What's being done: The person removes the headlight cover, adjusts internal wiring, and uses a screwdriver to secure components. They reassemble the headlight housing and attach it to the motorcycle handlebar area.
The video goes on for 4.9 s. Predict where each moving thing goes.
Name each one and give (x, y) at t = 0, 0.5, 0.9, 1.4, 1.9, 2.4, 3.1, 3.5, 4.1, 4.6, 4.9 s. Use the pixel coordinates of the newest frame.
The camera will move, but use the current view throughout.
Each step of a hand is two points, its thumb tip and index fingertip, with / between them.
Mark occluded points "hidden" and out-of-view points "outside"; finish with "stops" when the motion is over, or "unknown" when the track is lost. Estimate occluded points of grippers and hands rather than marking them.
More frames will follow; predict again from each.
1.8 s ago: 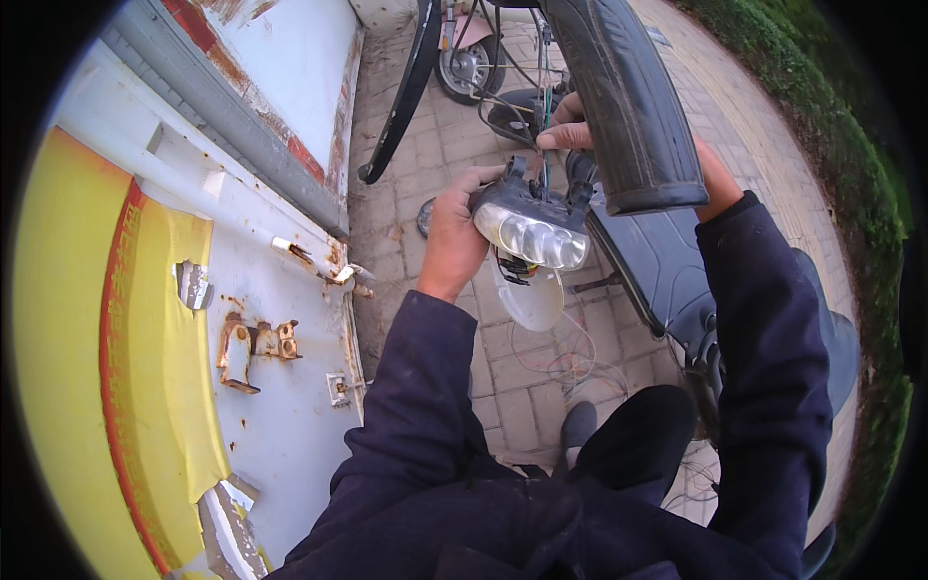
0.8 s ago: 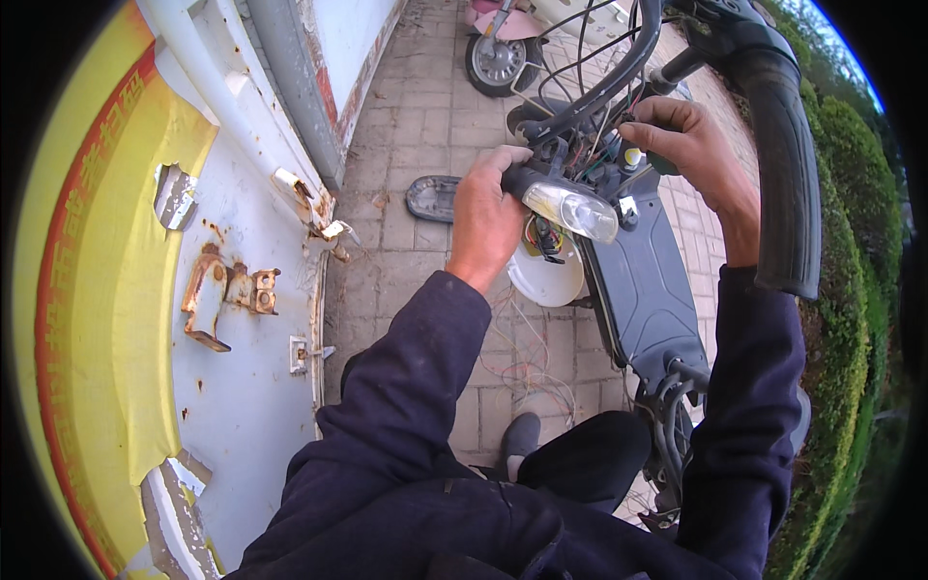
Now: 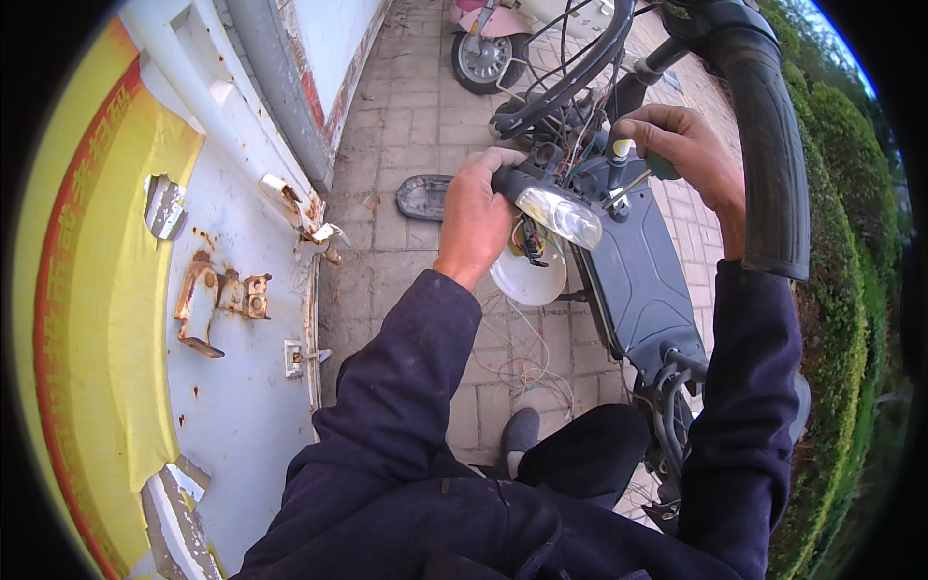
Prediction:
scooter headlight with dangling cream cover: (551, 204) (534, 207) (533, 219) (549, 226) (575, 202) (580, 200) (572, 199) (565, 207) (567, 197) stops
green-handled screwdriver: (651, 170) (641, 259) (590, 269) hidden hidden hidden hidden hidden hidden hidden hidden
bundle of thin colored wires: (590, 130) (575, 134) (575, 134) (575, 134) (605, 156) (602, 153) (598, 149) (582, 156) (599, 144) (600, 139) (646, 173)
left hand: (509, 191)/(518, 164) (499, 185)/(506, 160) (505, 186)/(515, 173) (533, 204)/(542, 176) (605, 171)/(612, 156) (590, 178)/(600, 181) (593, 163)/(585, 153) (588, 163)/(584, 147) (602, 155)/(596, 140) (597, 158)/(584, 141) (625, 202)/(627, 148)
right hand: (627, 126)/(623, 133) (655, 220)/(648, 219) (574, 260)/(591, 222) (596, 250)/(614, 216) (616, 219)/(612, 195) (619, 218)/(612, 221) (609, 216)/(614, 195) (607, 221)/(623, 194) (599, 225)/(608, 194) (603, 226)/(596, 204) (603, 223)/(592, 202)

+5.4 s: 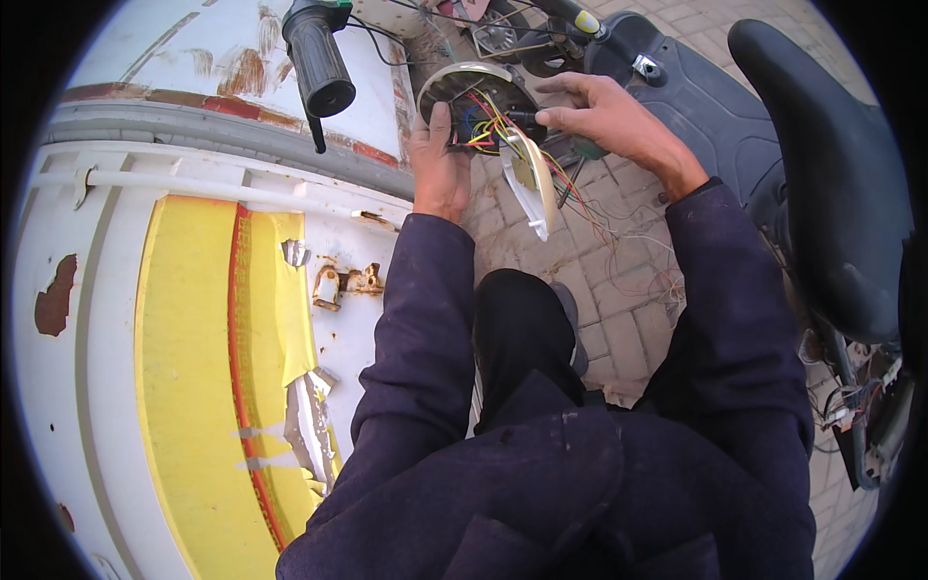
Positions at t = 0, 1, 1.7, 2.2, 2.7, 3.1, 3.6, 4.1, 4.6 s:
green-handled screwdriver: (584, 151) (564, 186) (579, 185) (576, 193) (582, 196) (583, 185) (586, 182) (600, 192) (598, 192)
bundle of thin colored wires: (558, 167) (497, 135) (517, 127) (522, 129) (513, 136) (510, 125) (519, 126) (534, 146) (530, 153)
left hand: (433, 105)/(448, 91) (434, 114)/(477, 102) (441, 112)/(461, 92) (434, 113)/(461, 89) (433, 124)/(480, 110) (438, 110)/(463, 91) (439, 110)/(461, 93) (434, 110)/(457, 92) (425, 114)/(450, 96)
right hand: (542, 112)/(544, 100) (536, 151)/(548, 166) (552, 152)/(562, 156) (550, 153)/(563, 159) (547, 154)/(541, 165) (549, 144)/(542, 155) (554, 143)/(550, 150) (562, 167)/(557, 167) (561, 168)/(555, 165)

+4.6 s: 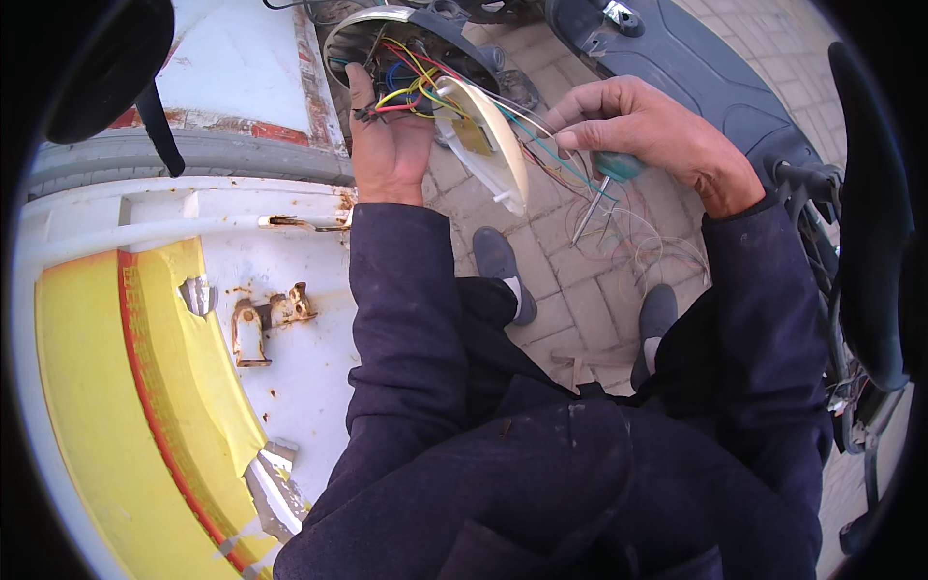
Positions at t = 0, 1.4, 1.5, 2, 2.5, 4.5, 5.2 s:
scooter headlight with dangling cream cover: (407, 55) (428, 55) (430, 57) (467, 72) (472, 65) (427, 86) (444, 79)
green-handled screwdriver: (609, 175) (576, 179) (577, 168) (594, 169) (612, 114) (489, 26) hidden
bundle of thin colored wires: (531, 125) (530, 119) (527, 111) (539, 119) (566, 62) (428, 24) hidden
left hand: (345, 71)/(378, 43) (364, 72)/(391, 41) (370, 73)/(395, 42) (454, 97)/(411, 58) (474, 87)/(432, 53) (363, 71)/(365, 68) (429, 60)/(417, 55)
right hand: (560, 142)/(542, 135) (530, 138)/(526, 143) (530, 127)/(527, 132) (560, 134)/(560, 126) (576, 70)/(581, 78) (430, 30)/(458, 23) (411, 41)/(432, 25)

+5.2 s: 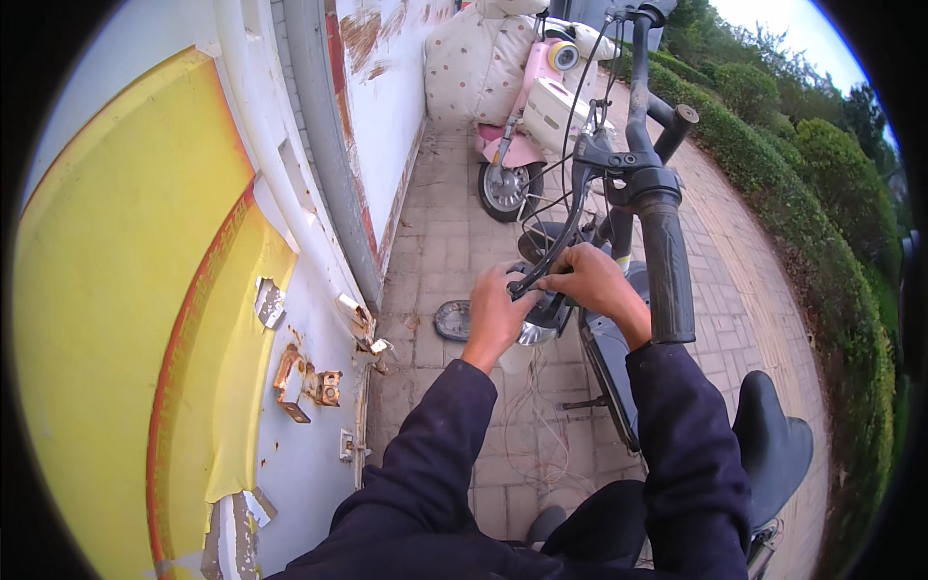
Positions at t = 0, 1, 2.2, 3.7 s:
scooter headlight with dangling cream cover: (536, 316) (541, 329) (548, 333) hidden
green-handled screwdriver: hidden (595, 301) (589, 317) (604, 269)
bundle of thin colored wires: hidden (553, 271) (557, 284) (575, 246)
left hand: (535, 296)/(527, 285) (540, 291)/(541, 289) (549, 301)/(544, 294) (568, 258)/(574, 259)
right hand: (546, 284)/(557, 280) (567, 272)/(565, 276) (564, 292)/(568, 298) (579, 232)/(575, 230)

